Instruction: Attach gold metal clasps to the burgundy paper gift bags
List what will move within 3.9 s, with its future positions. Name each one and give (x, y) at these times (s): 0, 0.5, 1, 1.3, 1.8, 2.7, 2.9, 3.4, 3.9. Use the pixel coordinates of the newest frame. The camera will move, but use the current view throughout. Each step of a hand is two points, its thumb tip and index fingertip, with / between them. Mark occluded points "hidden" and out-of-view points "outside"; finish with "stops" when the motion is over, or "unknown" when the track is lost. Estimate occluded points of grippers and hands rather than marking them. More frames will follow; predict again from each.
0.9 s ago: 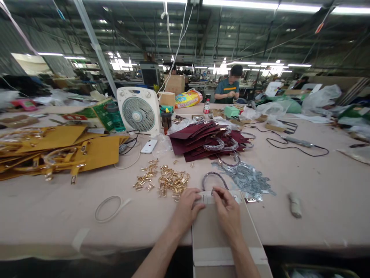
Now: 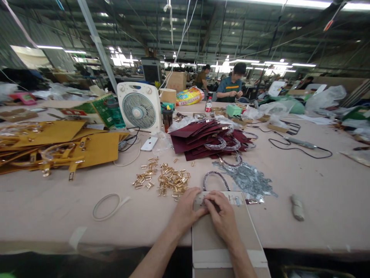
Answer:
beige-backed bag panel with handle: (224, 234) (224, 233) (224, 230) (225, 229) (227, 226) (229, 223) (228, 231) (226, 238) (225, 235)
small silver backing plate: hidden hidden hidden hidden hidden (260, 186) (261, 189) (239, 199) (219, 198)
left hand: (208, 209)/(203, 193) (204, 207)/(203, 193) (200, 207)/(203, 192) (200, 206)/(204, 191) (204, 204)/(203, 190) (204, 203)/(204, 192) (205, 205)/(206, 194) stops
right hand: (208, 201)/(205, 200) (203, 200)/(201, 201) (201, 197)/(200, 198) (203, 197)/(201, 195) (223, 227)/(214, 226) (260, 187)/(259, 185) (262, 187)/(263, 188) (242, 200)/(239, 196) (222, 198)/(220, 202)

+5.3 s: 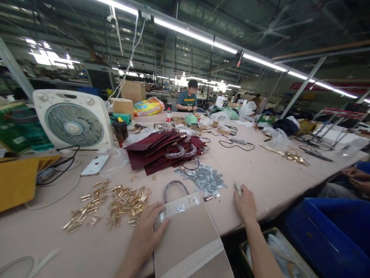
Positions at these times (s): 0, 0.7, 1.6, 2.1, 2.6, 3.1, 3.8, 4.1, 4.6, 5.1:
gray cylindrical hand tool: (239, 190) (212, 204) (208, 208) (207, 201) (201, 201) (196, 196) (206, 193) (200, 191) (195, 193) (196, 198)
left hand: (166, 219)/(166, 208) (166, 220)/(166, 209) (196, 201)/(194, 194) (195, 201)/(193, 195) (192, 200)/(193, 194) (191, 200)/(194, 197) (201, 208)/(196, 194) (201, 207)/(196, 197) (198, 210)/(194, 199) (202, 210)/(195, 201)
right hand: (236, 191)/(241, 185) (218, 192)/(216, 191) (211, 201)/(207, 199) (216, 191)/(210, 198) (207, 192)/(201, 201) (202, 185)/(197, 196) (219, 182)/(213, 190) (207, 178)/(202, 186) (193, 178)/(193, 189) (203, 181)/(201, 194)

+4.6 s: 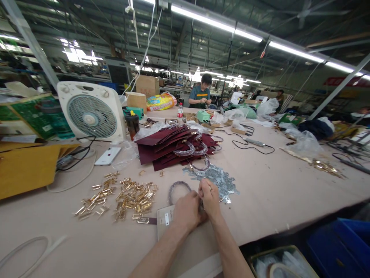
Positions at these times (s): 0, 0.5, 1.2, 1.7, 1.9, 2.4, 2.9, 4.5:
gray cylindrical hand tool: (203, 197) (205, 203) (215, 203) (215, 204) (215, 204) (208, 211) (198, 216) hidden
left hand: (206, 215)/(202, 202) (210, 216)/(203, 204) (212, 223)/(205, 197) (188, 223)/(187, 212) (187, 218)/(189, 212) (184, 217)/(189, 212) (185, 216)/(189, 210) (187, 216)/(188, 208)
right hand: (203, 180)/(202, 192) (214, 186)/(210, 200) (222, 191)/(217, 200) (218, 192)/(214, 202) (217, 193)/(213, 205) (221, 196)/(213, 200) (213, 204)/(203, 213) unknown

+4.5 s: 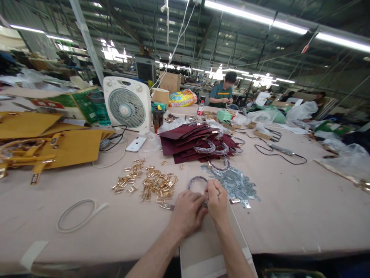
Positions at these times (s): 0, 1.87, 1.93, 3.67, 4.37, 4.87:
gray cylindrical hand tool: hidden (211, 198) (212, 199) (203, 195) (211, 202) (205, 208)

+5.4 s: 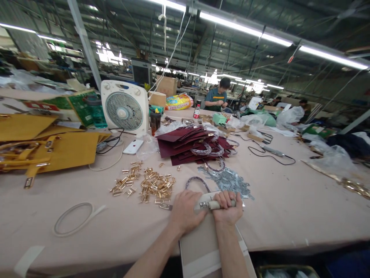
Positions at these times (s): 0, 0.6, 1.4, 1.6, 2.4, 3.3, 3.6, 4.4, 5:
gray cylindrical hand tool: (221, 204) (222, 204) (222, 204) (223, 204) (199, 214) (195, 211) (194, 211) (200, 200) (188, 195)
left hand: (205, 213)/(203, 196) (200, 205)/(202, 196) (188, 202)/(191, 192) (182, 203)/(184, 195) (183, 210)/(187, 200) (183, 209)/(188, 200) (183, 208)/(188, 199) (189, 217)/(189, 199) (188, 217)/(191, 201)
right hand: (240, 192)/(233, 201) (239, 192)/(233, 200) (241, 193)/(234, 200) (240, 193)/(234, 200) (213, 200)/(206, 211) (205, 201)/(197, 211) (199, 202)/(192, 212) (216, 187)/(209, 195) (188, 176)/(186, 185)

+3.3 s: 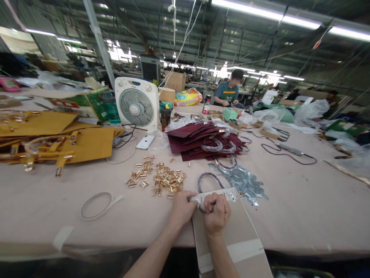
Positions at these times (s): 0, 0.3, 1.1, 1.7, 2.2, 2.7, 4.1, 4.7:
beige-backed bag panel with handle: (225, 230) (226, 230) (225, 230) (226, 231) (226, 232) (226, 233) (232, 234) (234, 235)
gray cylindrical hand tool: (209, 206) (207, 206) (213, 196) (200, 191) (199, 200) (202, 200) (240, 240) (245, 242)
left hand: (195, 203)/(200, 196) (195, 203)/(199, 194) (201, 212)/(200, 194) (200, 212)/(203, 197) (200, 212)/(203, 197) (202, 216)/(203, 203) (201, 213)/(203, 197) (212, 216)/(220, 203)
right hand: (219, 198)/(211, 206) (212, 198)/(205, 207) (230, 184)/(222, 191) (201, 171)/(198, 180) (201, 179)/(198, 190) (210, 184)/(205, 197) (256, 227)/(247, 240) (259, 226)/(251, 238)

